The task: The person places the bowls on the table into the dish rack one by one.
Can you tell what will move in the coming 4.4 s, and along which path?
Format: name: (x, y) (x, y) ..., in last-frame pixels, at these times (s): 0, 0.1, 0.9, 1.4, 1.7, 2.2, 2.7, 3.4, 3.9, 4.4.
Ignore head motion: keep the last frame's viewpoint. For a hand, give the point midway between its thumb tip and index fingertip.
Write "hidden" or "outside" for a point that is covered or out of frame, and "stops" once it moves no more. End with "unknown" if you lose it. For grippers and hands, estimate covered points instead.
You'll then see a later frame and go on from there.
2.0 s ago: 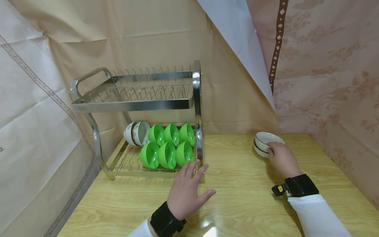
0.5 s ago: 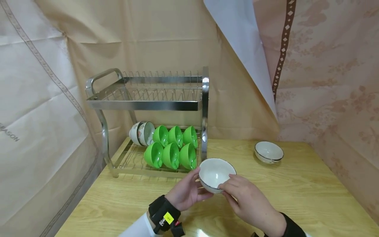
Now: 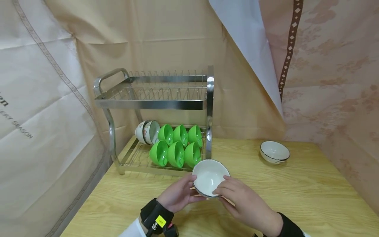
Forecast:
white bowl with dark rim: (210, 178) (204, 180) (134, 159) (134, 150) (138, 149) (144, 149) stops
left hand: (199, 174) (194, 175) (125, 158) (132, 148) (138, 149) (142, 146) (141, 146) (176, 158) (208, 170) (210, 173)
right hand: (216, 197) (213, 197) (165, 201) (160, 199) (160, 199) (162, 200) (164, 200) (192, 192) (241, 177) (247, 168)

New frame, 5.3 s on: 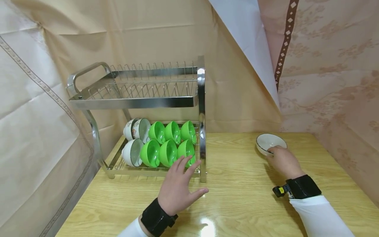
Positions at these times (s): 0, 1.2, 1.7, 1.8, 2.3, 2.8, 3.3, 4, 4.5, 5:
white bowl with dark rim: (271, 144) (266, 153) (236, 170) (230, 176) (215, 190) (211, 187) (183, 186) (103, 167) (110, 156) (114, 149)
right hand: (267, 154) (260, 163) (232, 189) (227, 197) (216, 214) (216, 209) (201, 201) (165, 199) (162, 205) (154, 203)

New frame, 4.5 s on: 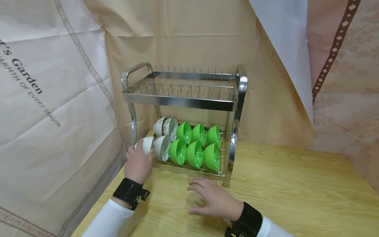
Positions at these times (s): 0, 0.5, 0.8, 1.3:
white bowl with dark rim: (146, 147) (150, 142) (152, 140) (156, 143)
left hand: (147, 145) (152, 139) (155, 136) (156, 138)
right hand: (189, 200) (182, 196) (181, 196) (184, 193)

